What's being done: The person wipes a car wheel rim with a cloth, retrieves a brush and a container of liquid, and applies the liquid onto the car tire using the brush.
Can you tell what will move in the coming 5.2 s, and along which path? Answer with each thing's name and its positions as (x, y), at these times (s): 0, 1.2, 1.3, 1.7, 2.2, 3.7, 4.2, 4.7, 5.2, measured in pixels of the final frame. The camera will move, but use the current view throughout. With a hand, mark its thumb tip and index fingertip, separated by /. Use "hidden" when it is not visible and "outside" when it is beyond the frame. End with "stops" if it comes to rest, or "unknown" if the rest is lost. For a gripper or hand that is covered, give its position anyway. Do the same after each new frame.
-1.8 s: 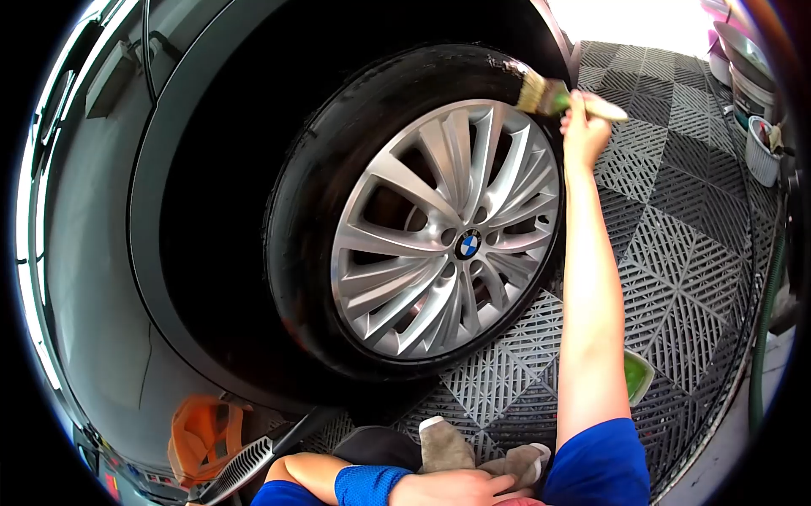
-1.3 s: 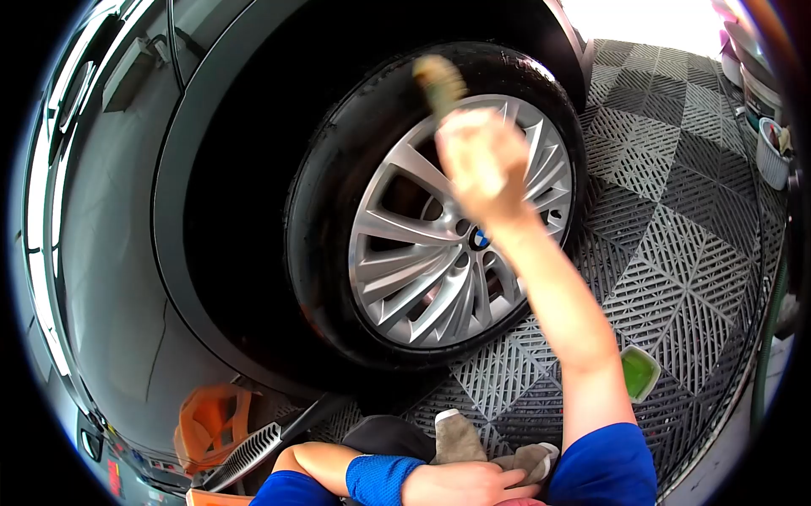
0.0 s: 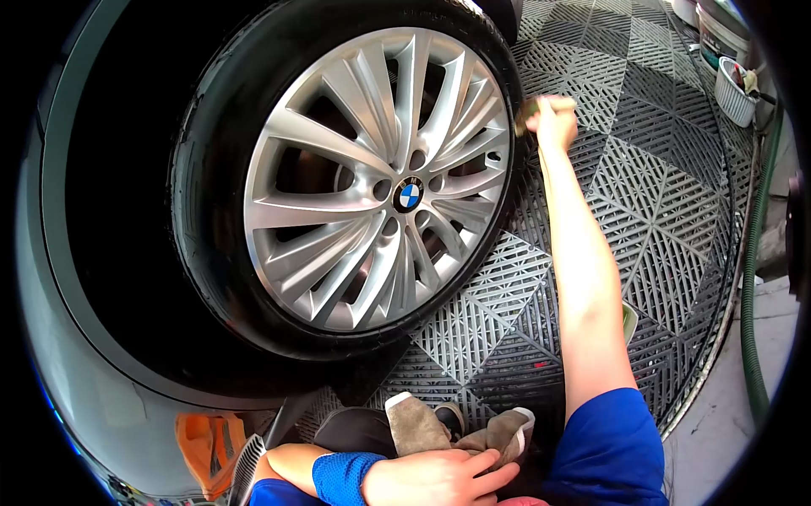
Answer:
wooden-handled paintbrush: (537, 110) (545, 103) (543, 164) (537, 162) (491, 271) (214, 138) (313, 364) (228, 340) (223, 240)
brown cloth with white trim: (454, 433) (448, 439) (444, 442) (438, 450) (433, 464) (411, 482) (411, 485) (417, 483) (419, 472)
left hand: (472, 503)/(517, 470) outside/(507, 475) outside/(508, 480) outside/(495, 488) outside/(477, 504) outside outside outside outside
right hand: (540, 96)/(544, 102) (561, 100)/(557, 101) (556, 160)/(554, 159) (553, 154)/(550, 155) (501, 268)/(501, 271) (199, 136)/(211, 119) (331, 381)/(323, 383) (239, 338)/(254, 344) (256, 267)/(255, 262)

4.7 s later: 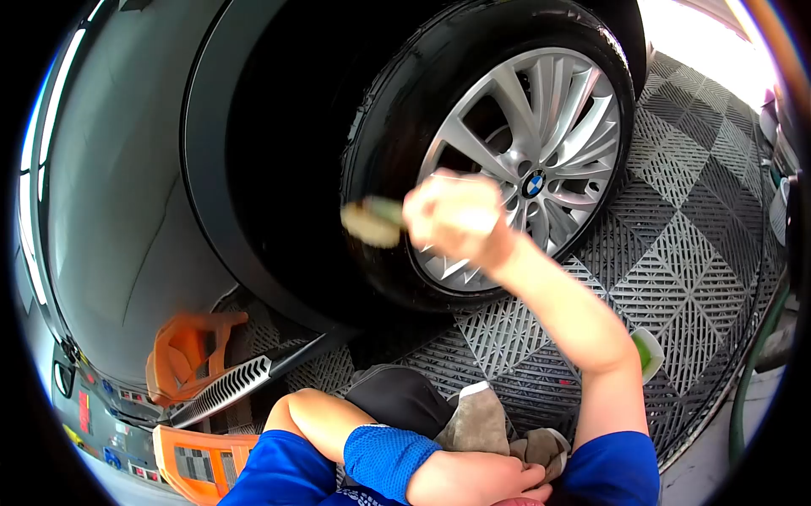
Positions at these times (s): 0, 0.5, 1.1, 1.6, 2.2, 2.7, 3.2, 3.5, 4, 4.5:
wooden-handled paintbrush: (395, 216) (509, 116) (639, 85) (605, 72) (606, 225) (483, 309) (481, 316) (440, 249) (634, 91) (377, 270)
brown cloth with white trim: (494, 430) (503, 417) (514, 403) (531, 393) (530, 398) (511, 429) (487, 438) (493, 437) stops
left hand: outside/(521, 496) outside/(539, 485) (510, 493)/(529, 475) (528, 474)/(560, 448) (538, 479)/(570, 455) (518, 505)/(523, 488) outside/(491, 494) outside/(502, 498) outside/(524, 500) outside
right hand: (409, 218)/(428, 229) (531, 148)/(523, 146) (643, 90)/(638, 85) (626, 82)/(613, 79) (613, 223)/(608, 224) (502, 304)/(494, 306) (481, 328)/(477, 324) (460, 252)/(453, 251) (656, 100)/(648, 97) (386, 325)/(390, 311)

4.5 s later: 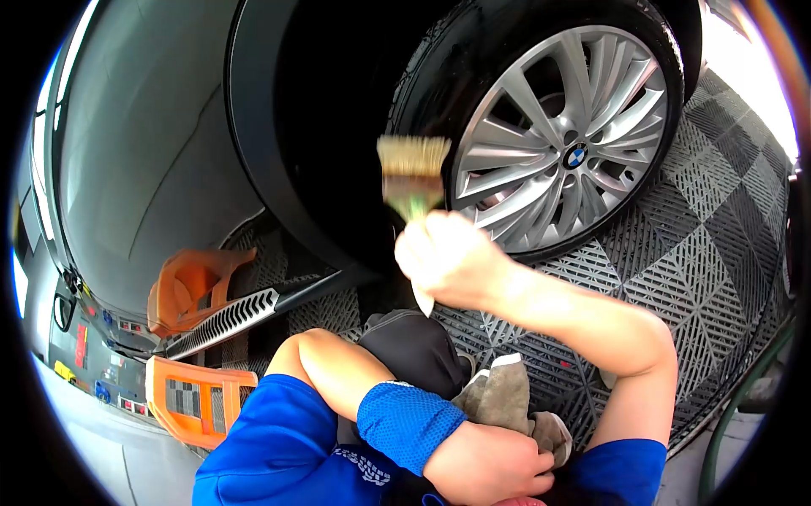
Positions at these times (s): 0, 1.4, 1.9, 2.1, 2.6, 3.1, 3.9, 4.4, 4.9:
wooden-handled paintbrush: (416, 206) (648, 342) (640, 353) (622, 351) hidden hidden (63, 344) (70, 349) (86, 374)
white plastic container of green liquid: (607, 377) (636, 349) (617, 349) (598, 350) hidden hidden hidden (56, 365) (74, 381)
brown cloth with white trim: (509, 405) (555, 373) (521, 417) (501, 476) (71, 392) hidden hidden hidden (97, 408)
left hand: (500, 504)/(518, 486) (555, 431)/(557, 420) (542, 484)/(562, 471) (514, 505)/(545, 492) unknown
right hand: (415, 265)/(422, 251) (650, 342)/(653, 329) (643, 344)/(647, 336) (630, 349)/(633, 336) unknown

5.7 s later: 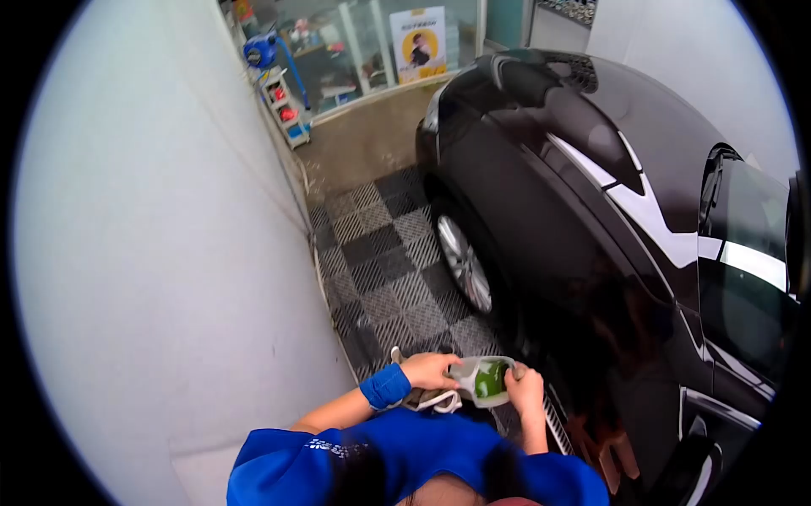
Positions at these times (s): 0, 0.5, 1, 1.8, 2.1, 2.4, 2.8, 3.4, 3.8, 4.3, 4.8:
wooden-handled paintbrush: (509, 374) (473, 286) (414, 259) (410, 320) (409, 318) (407, 313) (404, 316) (402, 315) (399, 315) (399, 320) (396, 326)
white plastic container of green liquid: (487, 381) (455, 305) (412, 267) (409, 320) stops
brown cloth with white trim: (428, 396) (416, 276) (386, 225) (399, 296) (399, 291) stops
left hand: (459, 389)/(460, 366) (436, 276)/(441, 270) (399, 239)/(409, 244) (403, 307)/(407, 311) (401, 303)/(405, 304) stops
right hand: (508, 371)/(512, 368) (472, 278)/(481, 279) (412, 251)/(415, 262) (413, 320)/(413, 322) (413, 319)/(410, 318) (410, 314)/(410, 313) (404, 316)/(405, 319) (405, 317)/(401, 316) (401, 316)/(400, 318) (400, 326)/(398, 325) (396, 334)/(395, 331)

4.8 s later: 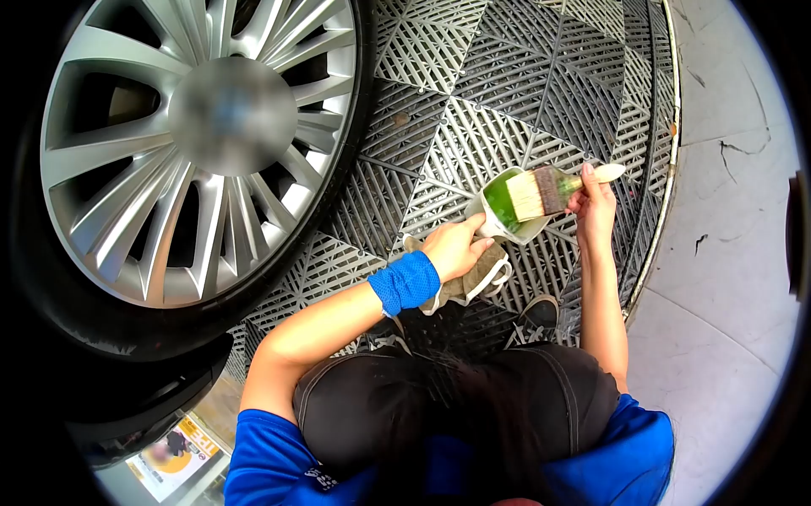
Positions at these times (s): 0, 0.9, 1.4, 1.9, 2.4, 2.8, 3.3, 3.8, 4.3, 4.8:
wooden-handled paintbrush: (566, 185) hidden hidden outside (406, 50) (405, 111) (371, 195) (313, 285) (276, 289) (246, 346)
brown cloth with white trim: (469, 276) (342, 420) (315, 390) (303, 352) (344, 356) (344, 385) (338, 407) (340, 416) (347, 426) (337, 440)
left hand: (490, 242)/(484, 221) (431, 478)/(446, 437) (375, 448)/(396, 406) (383, 417)/(398, 371) (388, 452)/(401, 411) (381, 482)/(398, 442) (388, 486)/(391, 465) outside/(402, 487) outside/(415, 497) outside/(408, 500)

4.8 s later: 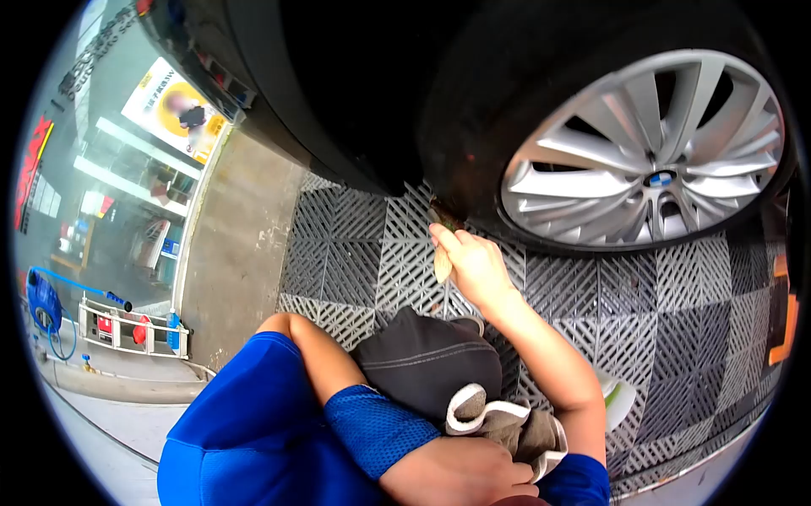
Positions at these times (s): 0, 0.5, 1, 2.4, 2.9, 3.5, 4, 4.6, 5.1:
wooden-handled paintbrush: (442, 238) outside hidden hidden (758, 123) (780, 226) (765, 237) (763, 244) hidden
brown cloth with white trim: (509, 429) (504, 427) (517, 420) (551, 435) (551, 439) (571, 430) (570, 436) (572, 433) (568, 441)
left hand: outside outside/(504, 493) (494, 482)/(504, 469) (517, 487)/(528, 475) (511, 500)/(524, 490) (529, 493)/(539, 484) (523, 501)/(537, 492) (526, 501)/(538, 494) (519, 505)/(534, 498)
right hand: (447, 253)/(436, 228) outside unknown

